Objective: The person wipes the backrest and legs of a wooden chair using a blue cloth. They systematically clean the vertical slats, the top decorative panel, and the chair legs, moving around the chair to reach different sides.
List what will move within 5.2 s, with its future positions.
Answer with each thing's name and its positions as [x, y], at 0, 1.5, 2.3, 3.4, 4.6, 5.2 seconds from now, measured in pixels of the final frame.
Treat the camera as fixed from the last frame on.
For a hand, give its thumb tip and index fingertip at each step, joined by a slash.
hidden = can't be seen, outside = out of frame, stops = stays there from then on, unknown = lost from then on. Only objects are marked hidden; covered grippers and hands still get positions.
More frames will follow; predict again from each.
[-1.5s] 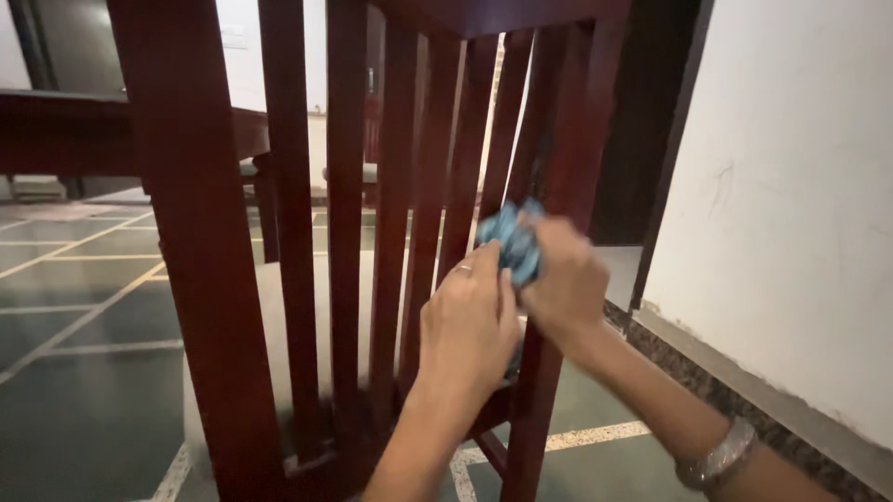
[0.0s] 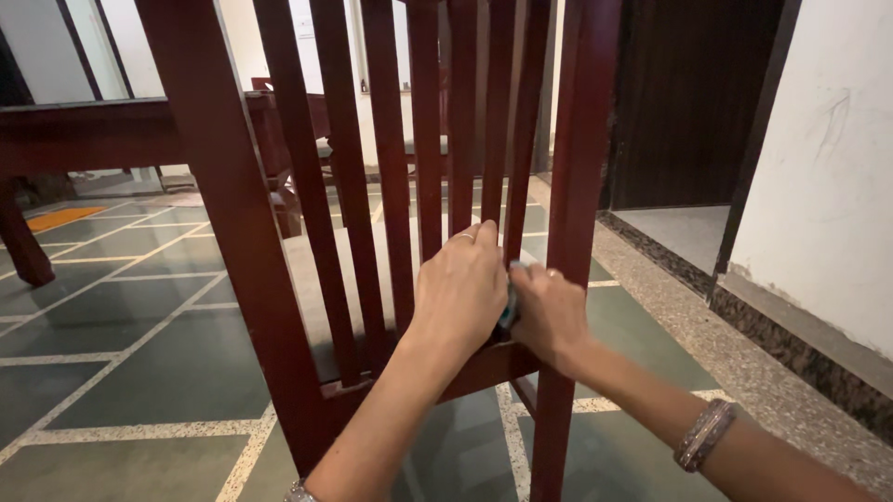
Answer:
blue cloth: [511, 300] [502, 342] [600, 96] outside [595, 50] [579, 208]
left hand: [497, 250]/[487, 225] [506, 240]/[493, 224] [500, 207]/[485, 183] [504, 207]/[493, 176] [522, 218]/[514, 188] [535, 229]/[526, 204]
right hand: [511, 307]/[514, 268] [523, 351]/[506, 323] [602, 141]/[598, 61] outside [589, 96]/[587, 42] [559, 221]/[560, 183]

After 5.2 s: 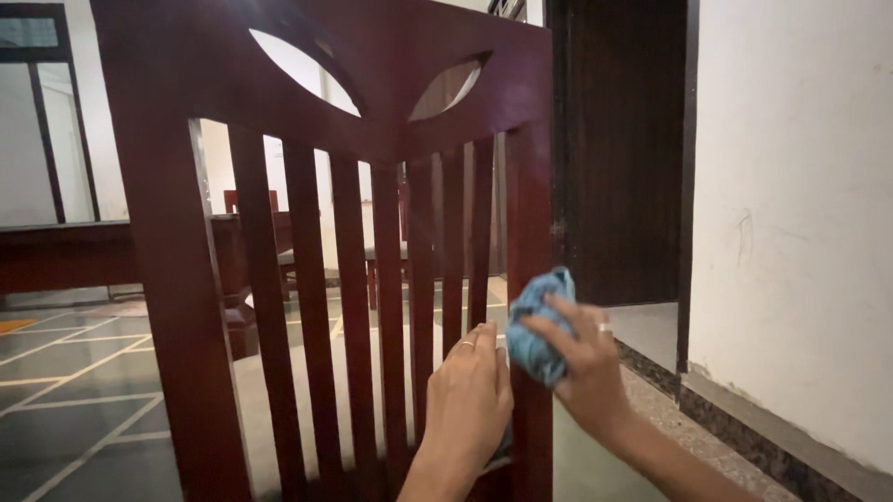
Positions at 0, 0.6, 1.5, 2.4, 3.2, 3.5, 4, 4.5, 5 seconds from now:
blue cloth: [539, 328] [541, 352] [539, 397] [543, 430] [547, 408] [548, 398] [549, 404] [550, 413] [554, 428]
left hand: [500, 350]/[489, 325] [505, 358]/[495, 333] [504, 366]/[494, 332] [512, 381]/[504, 346] [524, 390]/[516, 354] [513, 394]/[511, 360] [512, 402]/[510, 381] [512, 409]/[513, 379] [514, 410]/[516, 388]
right hand: [522, 340]/[519, 306] [528, 380]/[525, 343] [520, 429]/[524, 392] [535, 462]/[522, 422] [534, 453]/[528, 410] [538, 439]/[534, 401] [538, 448]/[537, 410] [538, 457]/[534, 417] [541, 466]/[538, 427]

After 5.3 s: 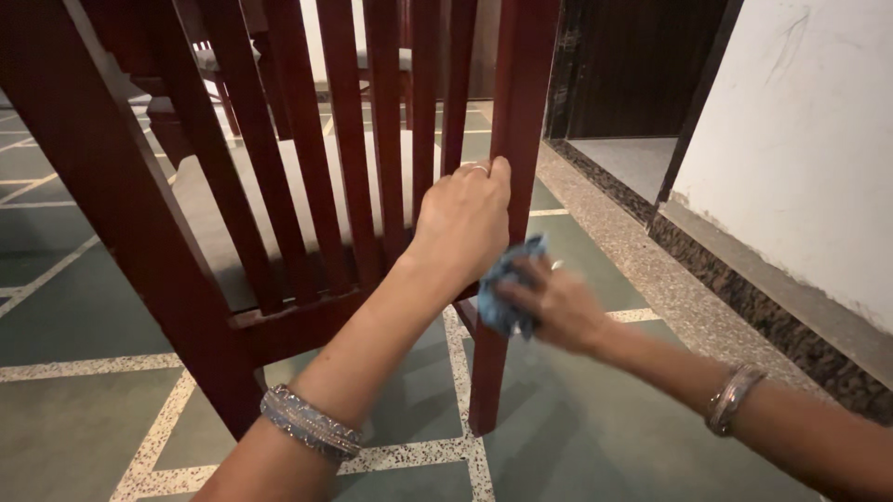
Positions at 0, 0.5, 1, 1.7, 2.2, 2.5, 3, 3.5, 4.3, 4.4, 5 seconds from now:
blue cloth: [509, 289] [511, 289] [513, 277] [507, 291] [503, 312] [521, 260] [532, 259] [526, 258] [510, 344] [514, 311] [509, 335]
left hand: [490, 204]/[493, 185] [485, 209]/[492, 187] [484, 218]/[490, 187] [485, 223]/[492, 196] [481, 237]/[491, 192] [460, 247]/[469, 224] [448, 251]/[459, 219] [492, 288]/[483, 251] [475, 322]/[470, 294] [471, 326]/[466, 300] [473, 353]/[468, 323]
right hand: [523, 314]/[494, 284] [520, 316]/[496, 288] [516, 306]/[503, 273] [514, 317]/[497, 282] [516, 332]/[490, 300] [509, 296]/[508, 259] [521, 286]/[522, 255] [521, 290]/[520, 258] [503, 366]/[501, 334] [511, 334]/[510, 305] [504, 353]/[505, 332]

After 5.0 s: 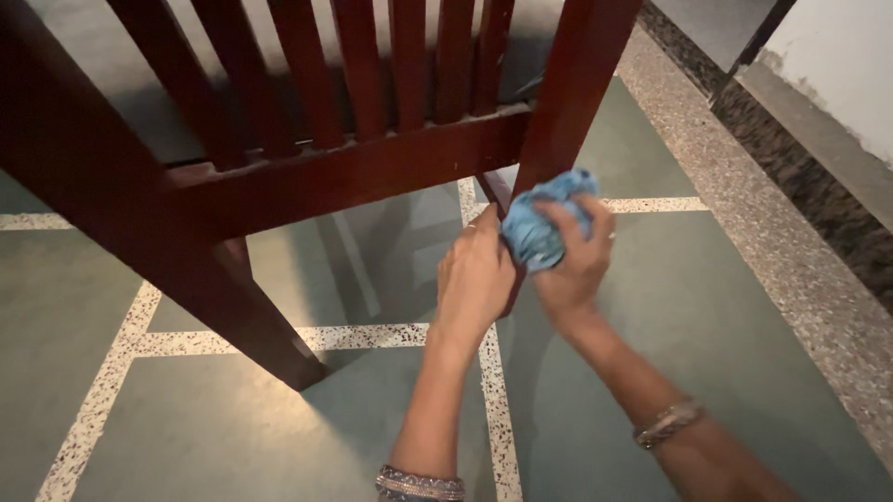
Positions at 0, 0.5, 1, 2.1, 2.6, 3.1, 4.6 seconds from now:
blue cloth: [544, 222] [539, 237] [535, 261] [529, 305] [524, 325] [523, 337] outside
left hand: [496, 242]/[491, 203] [491, 261]/[488, 225] [491, 274]/[487, 237] [488, 288]/[484, 262] [494, 296]/[489, 275] [499, 299]/[493, 272] [835, 35]/outside
right hand: [533, 243]/[541, 218] [528, 256]/[534, 232] [523, 282]/[530, 257] [516, 322]/[515, 297] [514, 337]/[513, 312] [508, 347]/[514, 321] [803, 11]/outside

